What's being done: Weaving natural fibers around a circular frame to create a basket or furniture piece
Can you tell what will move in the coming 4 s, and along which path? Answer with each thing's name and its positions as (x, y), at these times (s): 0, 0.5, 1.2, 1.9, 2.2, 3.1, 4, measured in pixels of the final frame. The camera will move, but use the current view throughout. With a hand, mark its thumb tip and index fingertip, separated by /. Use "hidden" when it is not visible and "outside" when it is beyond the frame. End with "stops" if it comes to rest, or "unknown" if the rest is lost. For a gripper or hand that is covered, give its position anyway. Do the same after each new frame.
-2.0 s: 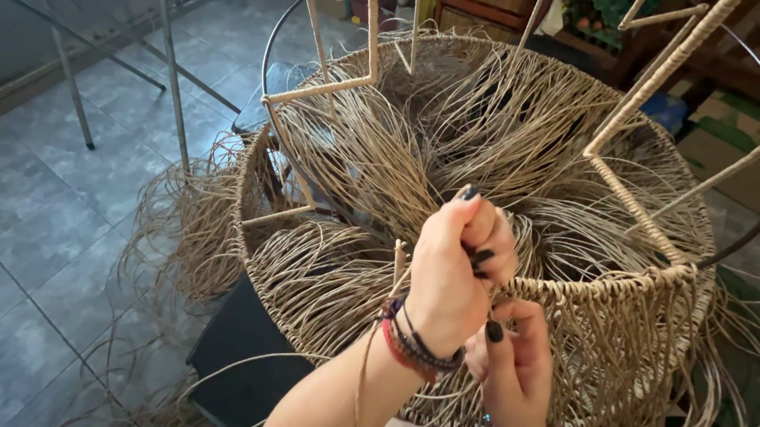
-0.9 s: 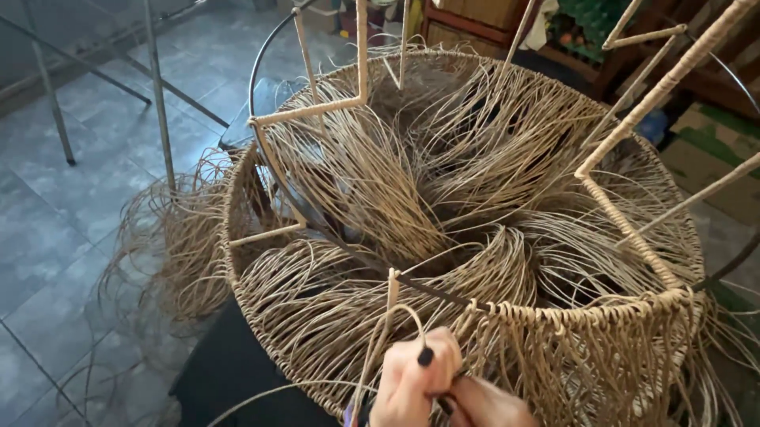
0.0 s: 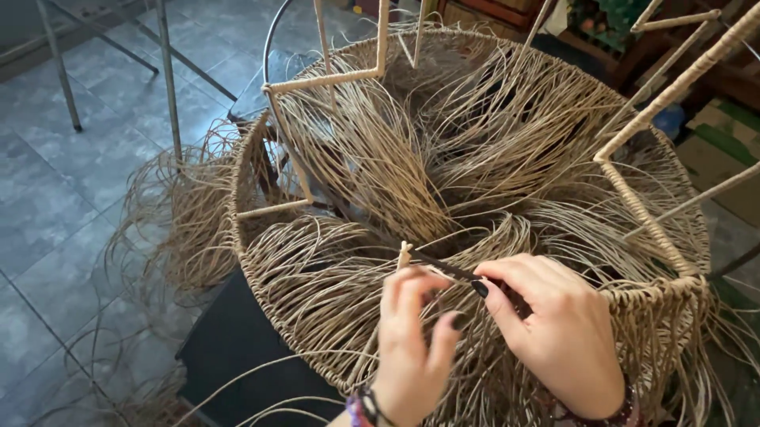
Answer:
tan fiber strand: (479, 302) (476, 299) (492, 331) hidden hidden hidden hidden
left hand: (442, 310)/(445, 288) (468, 289)/(471, 317) (481, 372)/(495, 323) outside outside outside outside
right hand: (488, 288)/(479, 273) (496, 285)/(478, 275) (495, 329)/(496, 280) outside outside outside outside

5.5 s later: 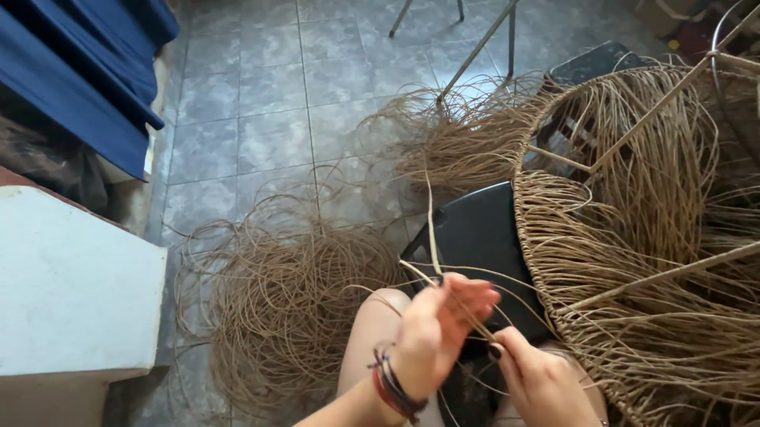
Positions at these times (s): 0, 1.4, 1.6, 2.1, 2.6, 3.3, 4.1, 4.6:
tan fiber strand: (475, 323) (517, 323) (558, 312) (585, 318) (586, 318) (536, 307) (599, 367) (568, 324)
left hand: (448, 286)/(473, 290) (500, 319)/(514, 344) (523, 357)/(534, 363) (542, 341)/(575, 335) (554, 352)/(569, 363) (541, 286)/(540, 299) (564, 394)/(554, 411) (571, 332)/(575, 350)
right hand: (501, 354)/(498, 344) (561, 367)/(523, 348) (568, 336)/(542, 324) (600, 330)/(587, 316) (604, 319)/(570, 299) (554, 349)/(539, 363) (624, 343)/(579, 307) (589, 337)/(560, 306)

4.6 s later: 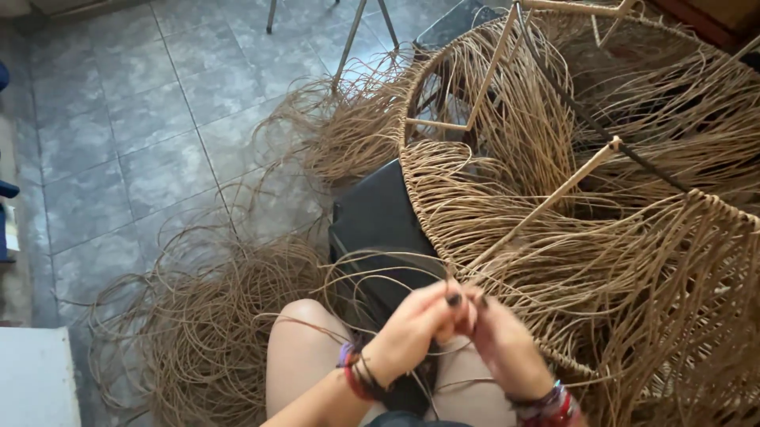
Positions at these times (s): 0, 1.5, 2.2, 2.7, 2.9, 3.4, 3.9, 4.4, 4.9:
tan fiber strand: (457, 294) (488, 335) (518, 358) (541, 364) (544, 329) (559, 327) (564, 314) (558, 311) (546, 307)
left hand: (454, 304)/(461, 320) (482, 331)/(480, 293) (508, 351)/(493, 356) (524, 356)/(517, 361) (440, 300)/(427, 308) (463, 305)/(455, 312) (474, 296)/(467, 300) (465, 291)/(464, 294) (461, 297)/(458, 295)
right hand: (480, 299)/(455, 275) (500, 337)/(501, 354) (533, 358)/(529, 362) (555, 368)/(550, 371) (667, 382)/(644, 382) (656, 370)/(641, 379) (670, 356)/(651, 363) (656, 350)/(644, 361) (644, 346)/(630, 355)

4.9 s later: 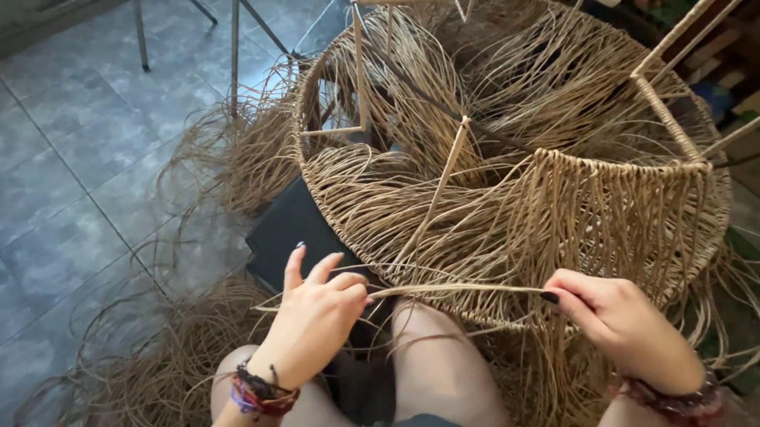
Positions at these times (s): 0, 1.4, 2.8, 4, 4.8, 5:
tan fiber strand: (457, 287) (474, 225) (495, 147) (512, 174) (501, 195) (503, 194)
left hand: (377, 303)/(375, 301) (433, 208)/(434, 213) (494, 154)/(498, 143) (507, 180)/(505, 175) (499, 243)/(494, 248) (509, 221)/(504, 230)
right hand: (547, 297)/(540, 307) (513, 244)/(514, 249) (518, 149)/(515, 131) (520, 208)/(507, 206) (519, 202)/(514, 194) (518, 205)/(512, 198)

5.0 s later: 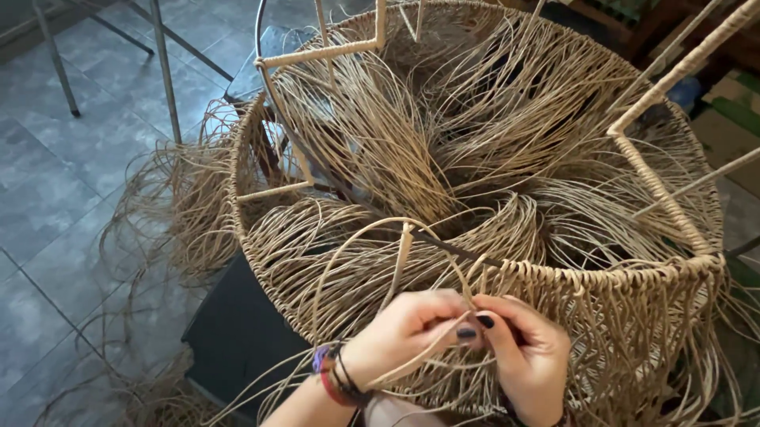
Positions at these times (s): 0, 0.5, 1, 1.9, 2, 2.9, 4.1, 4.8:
left hand: (478, 350)/(474, 355) (469, 377)/(471, 387) (471, 373)/(455, 382) (467, 393)/(467, 404) (467, 367)/(469, 377) (469, 334)/(474, 358) (461, 334)/(471, 344) (473, 257)/(489, 271)

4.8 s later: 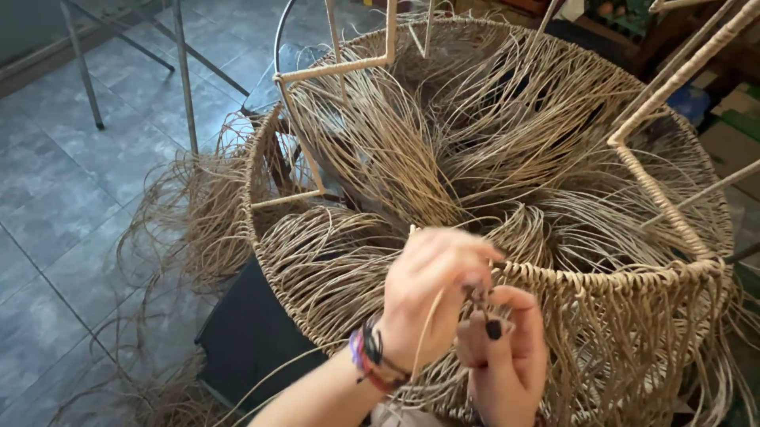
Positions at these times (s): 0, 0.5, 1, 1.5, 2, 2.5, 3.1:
tan fiber strand: (479, 302) (478, 260) (476, 263) (450, 314) (480, 312) (489, 318) hidden
left hand: (472, 263)/(488, 277) (481, 156)/(495, 193) (467, 175)/(481, 214) (433, 273)/(432, 307) (465, 331)/(482, 341) (466, 361)/(474, 352) outside
right hand: (491, 325)/(484, 304) (481, 321)/(473, 319) (479, 317)/(469, 315) (446, 356)/(439, 335) (477, 267)/(475, 243) (507, 319)/(507, 290) outside

